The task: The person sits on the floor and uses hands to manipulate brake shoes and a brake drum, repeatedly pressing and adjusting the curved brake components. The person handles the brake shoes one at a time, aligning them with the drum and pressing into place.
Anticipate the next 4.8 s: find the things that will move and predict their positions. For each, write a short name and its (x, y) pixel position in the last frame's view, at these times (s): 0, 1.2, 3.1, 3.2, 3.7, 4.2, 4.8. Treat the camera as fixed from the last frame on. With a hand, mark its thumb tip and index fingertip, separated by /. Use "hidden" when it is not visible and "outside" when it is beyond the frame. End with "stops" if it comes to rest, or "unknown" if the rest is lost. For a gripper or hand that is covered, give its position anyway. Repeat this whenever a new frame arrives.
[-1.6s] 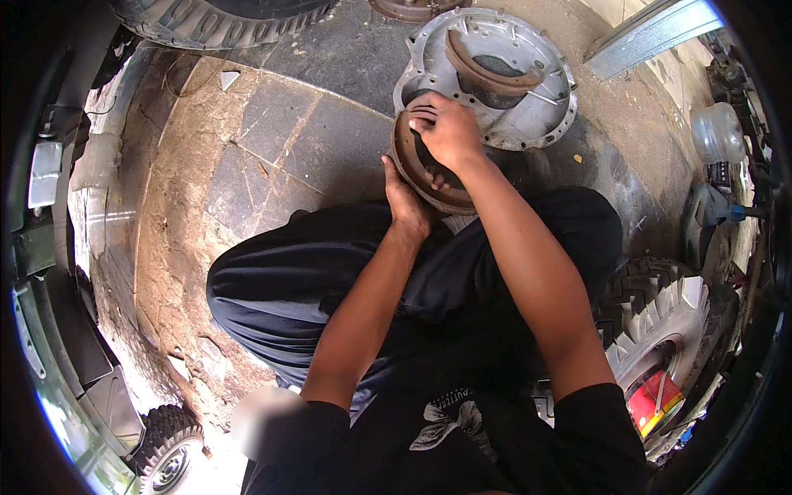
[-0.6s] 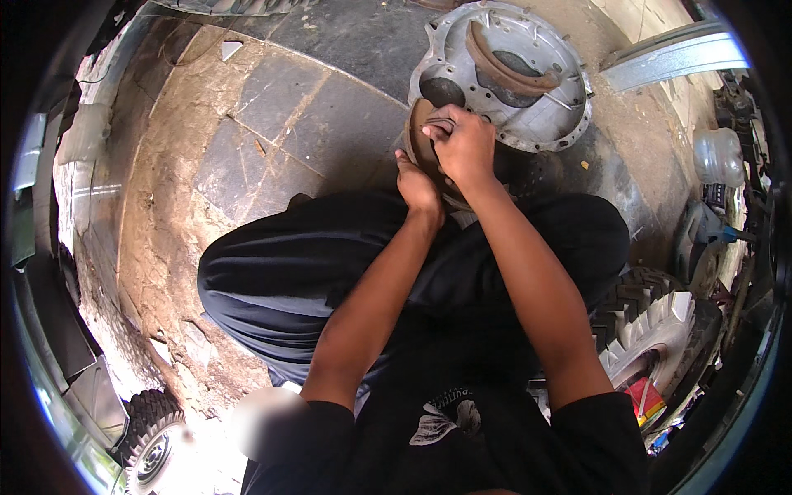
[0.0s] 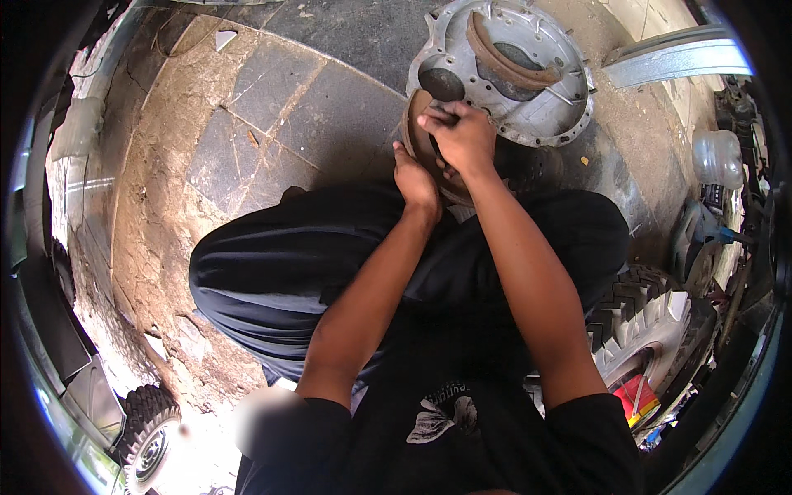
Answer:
folded piece of sandpaper: (441, 115) (439, 115) (435, 117) (434, 106) (439, 114) (444, 101) (484, 127)
left hand: (390, 141)/(425, 137) (395, 141)/(427, 133) (392, 147)/(422, 139) (394, 145)/(423, 139) (390, 143)/(420, 134) (389, 137)/(424, 135) (410, 122)/(423, 127)
right hand: (420, 116)/(436, 110) (420, 114)/(436, 111) (422, 119)/(435, 118) (420, 110)/(433, 111) (419, 113)/(433, 112) (423, 99)/(435, 96) (501, 109)/(488, 109)

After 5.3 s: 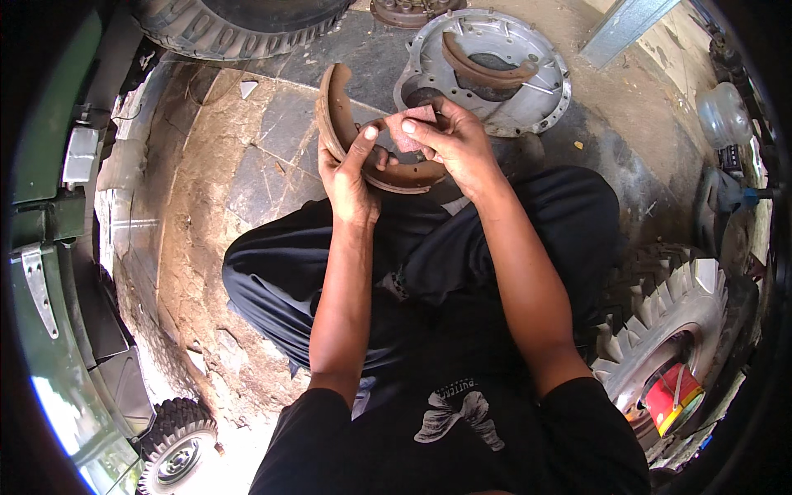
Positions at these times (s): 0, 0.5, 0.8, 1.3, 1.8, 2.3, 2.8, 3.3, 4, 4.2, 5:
rusty curved brake shoe: (350, 146) (355, 146) (354, 144) (354, 146) (365, 149) (388, 167) (403, 169) (410, 172) (401, 165) (401, 158) (389, 161)
folded piece of sandpaper: (411, 126) (411, 125) (414, 126) (415, 133) (418, 135) (419, 123) (484, 83) (514, 76) (412, 113) (405, 108) (399, 103)
left hand: (373, 131)/(354, 120) (382, 137)/(368, 123) (384, 139)/(370, 126) (391, 142)/(367, 125) (395, 139)/(374, 130) (383, 132)/(382, 131) (382, 135)/(397, 141) (387, 138)/(412, 143) (377, 145)/(410, 147) (380, 144)/(410, 146) (373, 139)/(403, 138)
right hand: (405, 125)/(410, 120) (401, 127)/(402, 120) (402, 129)/(403, 121) (401, 134)/(406, 135) (398, 149)/(405, 136) (409, 132)/(406, 116) (475, 79)/(467, 72) (508, 74)/(497, 65) (410, 119)/(406, 112) (407, 111)/(403, 106) (405, 112)/(400, 107)

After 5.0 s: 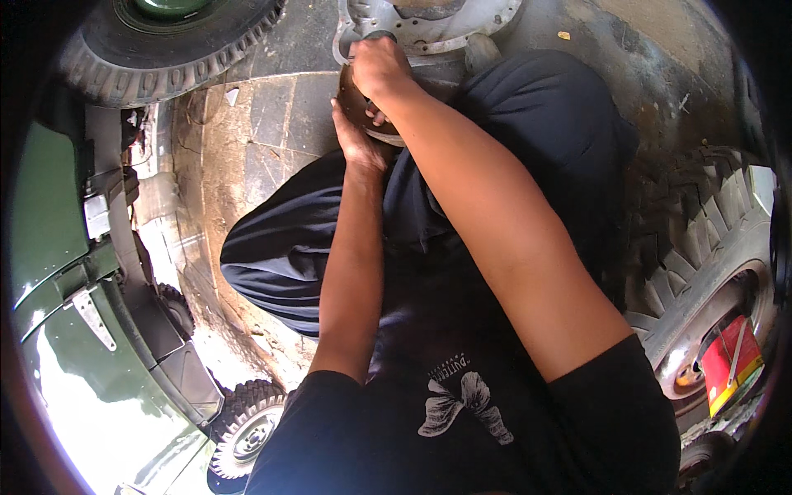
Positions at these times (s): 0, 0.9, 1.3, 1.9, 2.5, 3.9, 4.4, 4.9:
rusty curved brake shoe: (356, 116) (356, 119) (297, 108) (314, 215) (312, 279) (274, 346) (285, 382) (282, 364)
folded piece of sandpaper: (351, 58) (351, 20) outside (408, 110) (350, 158) (293, 309) (307, 353) (299, 332)
left hand: (333, 101)/(363, 90) (334, 107)/(363, 93) (275, 89)/(293, 83) (281, 236)/(295, 161) (309, 315)/(301, 235) (222, 381)/(240, 270) (233, 416)/(254, 309) (219, 386)/(255, 296)
right hand: (359, 64)/(357, 61) (355, 62)/(353, 67) outside (394, 100)/(390, 76) (333, 161)/(335, 124) (269, 301)/(245, 330) (272, 338)/(249, 373) (280, 311)/(255, 340)

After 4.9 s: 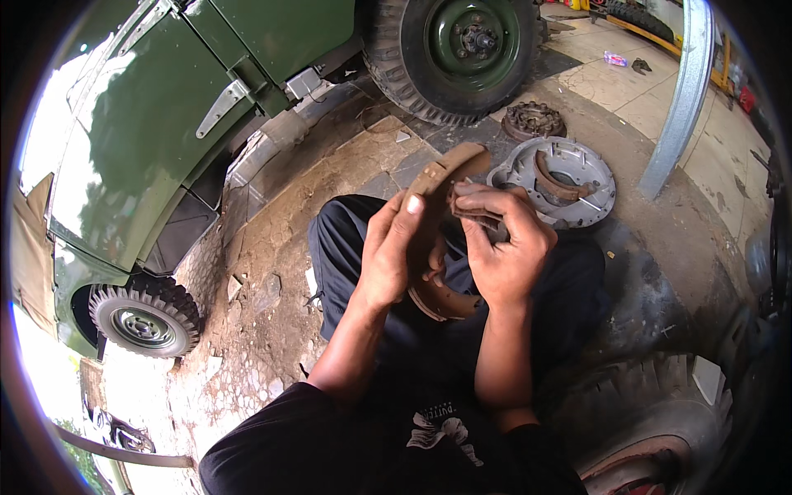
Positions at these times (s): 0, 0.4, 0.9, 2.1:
rusty curved brake shoe: (427, 229) (413, 224) (395, 218) (467, 201)
folded piece of sandpaper: (475, 214) (458, 217) (421, 243) (530, 140)
left hand: (414, 196)/(443, 201) (396, 191)/(431, 201) (387, 191)/(414, 188) (460, 168)/(477, 170)
right hand: (469, 207)/(472, 197) (450, 217)/(450, 206) (416, 235)/(412, 230) (525, 134)/(529, 134)

